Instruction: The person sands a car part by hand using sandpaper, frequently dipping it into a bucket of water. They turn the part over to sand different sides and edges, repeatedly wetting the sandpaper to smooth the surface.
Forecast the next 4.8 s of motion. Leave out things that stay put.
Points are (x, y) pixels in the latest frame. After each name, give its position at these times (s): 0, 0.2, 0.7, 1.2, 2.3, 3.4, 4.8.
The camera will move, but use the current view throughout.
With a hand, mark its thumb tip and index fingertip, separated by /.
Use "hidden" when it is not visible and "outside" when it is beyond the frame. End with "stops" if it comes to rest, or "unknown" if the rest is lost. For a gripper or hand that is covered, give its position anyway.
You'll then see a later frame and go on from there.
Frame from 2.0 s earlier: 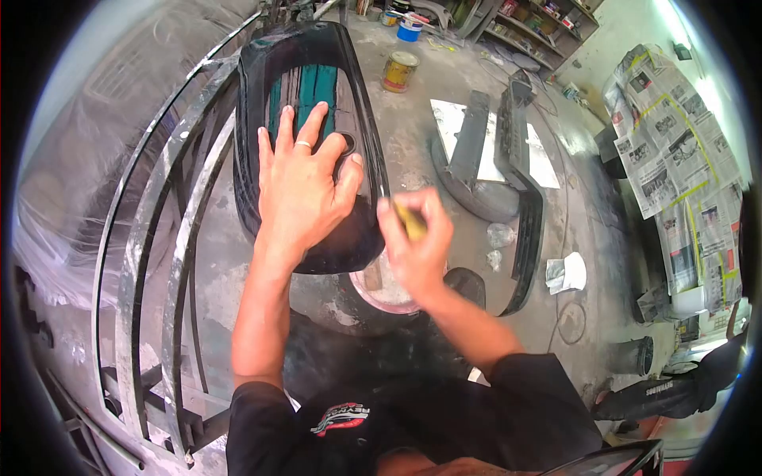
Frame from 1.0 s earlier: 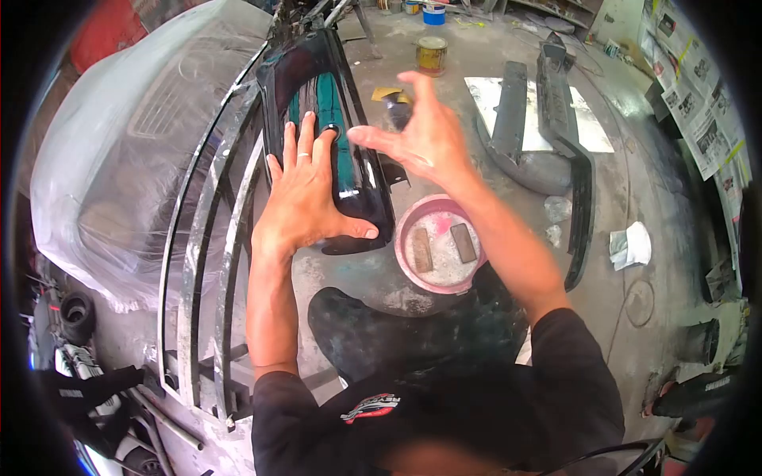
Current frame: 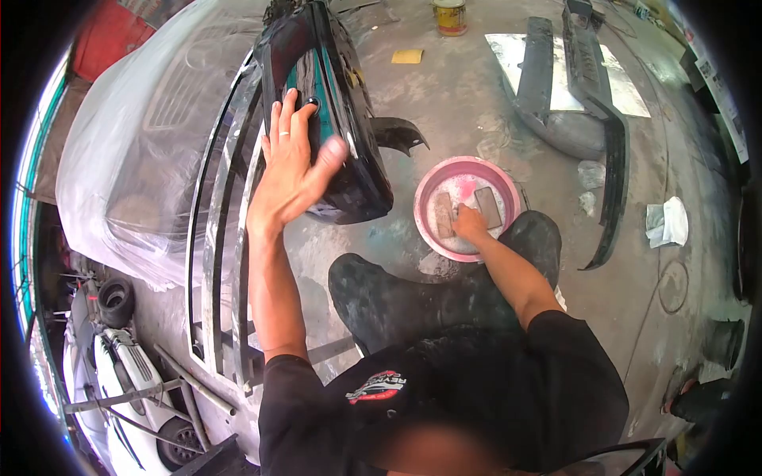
small folded dark sandpaper with yellow backing: (432, 190) (438, 193) (449, 200) (448, 186) (407, 210) (406, 206) (407, 202)
left hand: (360, 161)/(307, 102) (357, 154)/(305, 101) (368, 193)/(304, 101) (323, 127)/(309, 106) (334, 124)/(312, 106) stops
right hand: (458, 221)/(459, 209) (457, 218)/(459, 210) (447, 199)/(450, 197) (434, 183)/(437, 178) (383, 193)/(392, 192) (381, 182)/(392, 183) (379, 182)/(393, 179)

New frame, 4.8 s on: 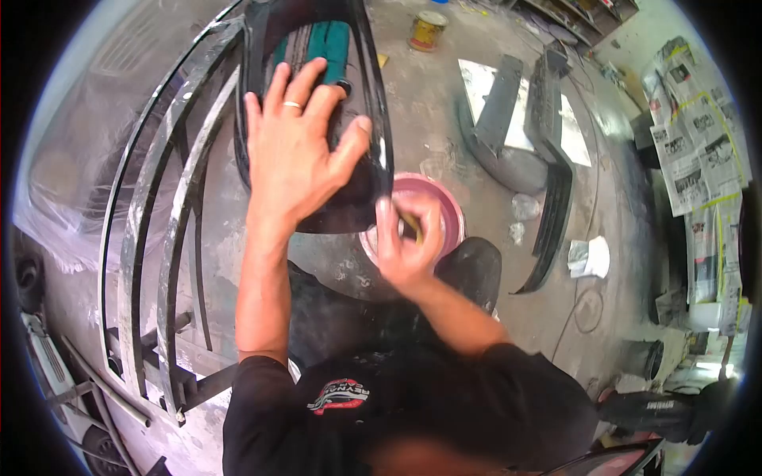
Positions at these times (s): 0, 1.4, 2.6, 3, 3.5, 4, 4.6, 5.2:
small folded dark sandpaper with yellow backing: (407, 224) (413, 205) (423, 202) (416, 223) (415, 228) (426, 164) (455, 196) (415, 220)
left hand: (356, 120)/(335, 89) (359, 114)/(339, 83) (362, 113)/(343, 83) (366, 117)/(343, 84) (360, 110)/(341, 81) (369, 118)/(348, 86) (386, 207)/(351, 77) (393, 196)/(343, 75)
right hand: (378, 195)/(395, 196) (382, 195)/(400, 195) (386, 182)/(403, 185) (387, 195)/(402, 197) (388, 202)/(402, 209) (393, 145)/(410, 151) (448, 178)/(449, 179) (404, 232)/(406, 228)

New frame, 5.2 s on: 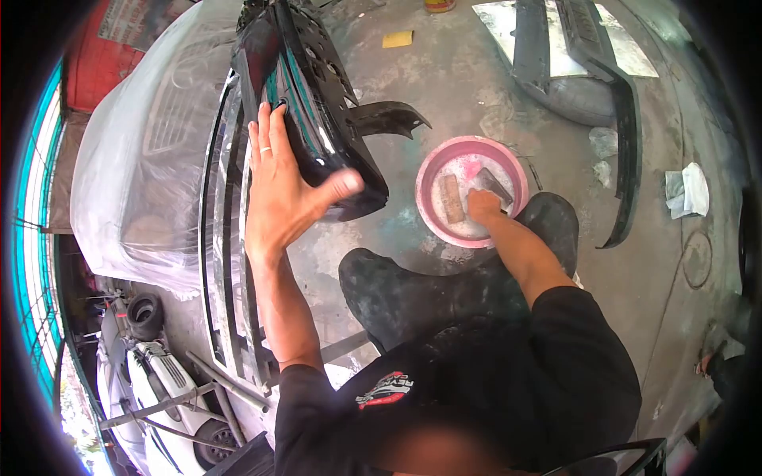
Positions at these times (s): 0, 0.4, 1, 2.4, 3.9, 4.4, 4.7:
small folded dark sandpaper with yellow backing: (481, 183) (471, 177) (423, 175) (389, 198) (371, 148) (407, 205) (406, 203)
left hand: (361, 180)/(277, 106) (362, 194)/(280, 105) (326, 144)/(280, 104) (310, 133)/(286, 111) stops
right hand: (472, 198)/(474, 193) (464, 178)/(474, 175) (397, 163)/(401, 154) (360, 182)/(371, 178) (341, 140)/(350, 137) (382, 188)/(392, 185) (380, 187)/(390, 183)

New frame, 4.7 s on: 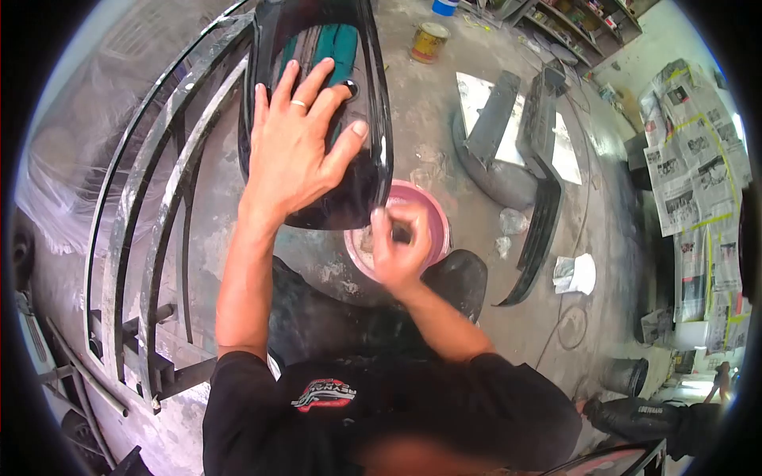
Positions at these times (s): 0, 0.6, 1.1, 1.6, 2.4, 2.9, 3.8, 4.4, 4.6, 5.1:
small folded dark sandpaper with yellow backing: (400, 232) (411, 196) (413, 186) (419, 168) (422, 137) (423, 134) (420, 206) (382, 214) stops
right hand: (377, 208)/(390, 208) (385, 171)/(398, 173) (385, 158)/(397, 166) (387, 146)/(395, 155) (390, 123)/(401, 134) (388, 121)/(400, 132) (428, 187)/(425, 186) (385, 263)/(386, 259) (392, 250)/(390, 246) (413, 211)/(410, 212)

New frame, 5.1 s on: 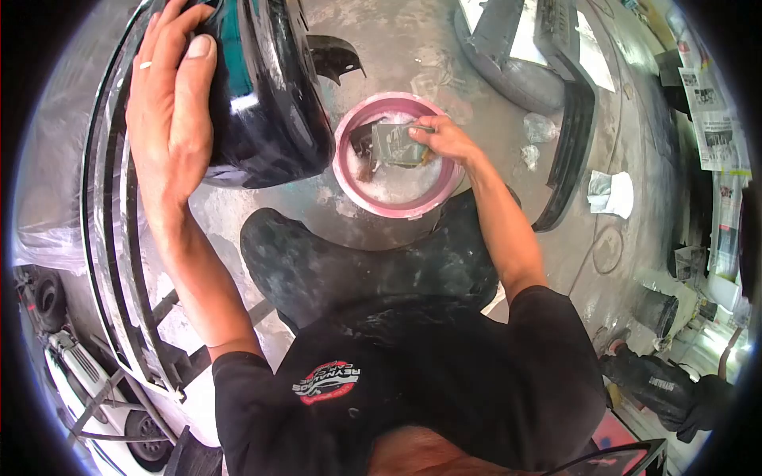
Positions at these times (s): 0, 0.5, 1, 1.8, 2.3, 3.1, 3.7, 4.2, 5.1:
larger gray sandpaper sheet with yellow backing: (399, 144) (384, 139) (401, 146) (391, 140) (389, 147) (382, 155) (294, 95) (300, 143) (271, 36)
left hand: (197, 39)/(207, 1) (196, 39)/(201, 3) (196, 45)/(200, 8) (188, 47)/(201, 8) (192, 42)/(202, 9) (197, 39)/(206, 8) (193, 43)/(201, 15) (209, 48)/(210, 14) (217, 49)/(216, 13)
right hand: (411, 127)/(409, 128) (398, 148)/(391, 135) (418, 121)/(423, 127) (432, 127)/(415, 121) (410, 140)/(406, 119) (400, 176)/(389, 144) (275, 111)/(263, 17) (289, 143)/(275, 91) (260, 50)/outside

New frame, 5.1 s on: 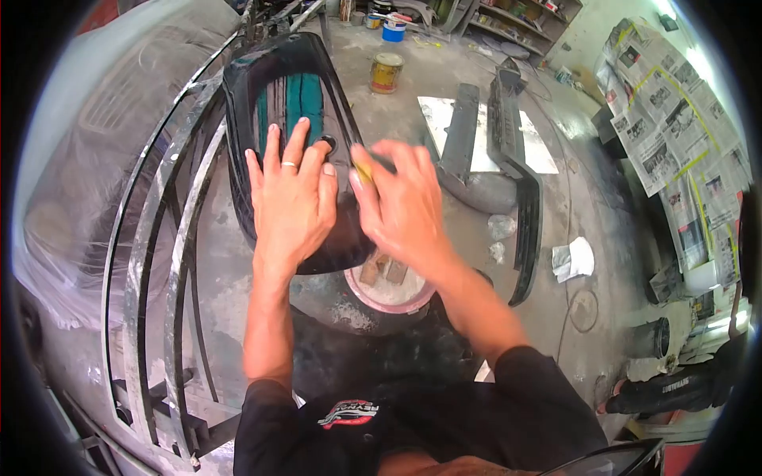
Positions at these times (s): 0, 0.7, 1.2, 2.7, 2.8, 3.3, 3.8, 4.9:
larger gray sandpaper sheet with yellow backing: (367, 173) (375, 271) (376, 272) (376, 266) (377, 228) (376, 262) (376, 252) (402, 242)
left hand: (328, 169)/(323, 144) (323, 164)/(320, 142) (321, 163)/(320, 141) (322, 160)/(320, 139) (323, 160)/(321, 138) (321, 162)/(320, 139) (322, 164)/(319, 142) (362, 231)/(322, 135)
right hand: (359, 179)/(360, 145) (357, 262)/(366, 241) (360, 270)/(365, 247) (359, 263)/(364, 231) (358, 241)/(361, 199) (364, 257)/(370, 231) (369, 255)/(366, 222) (400, 235)/(397, 230)

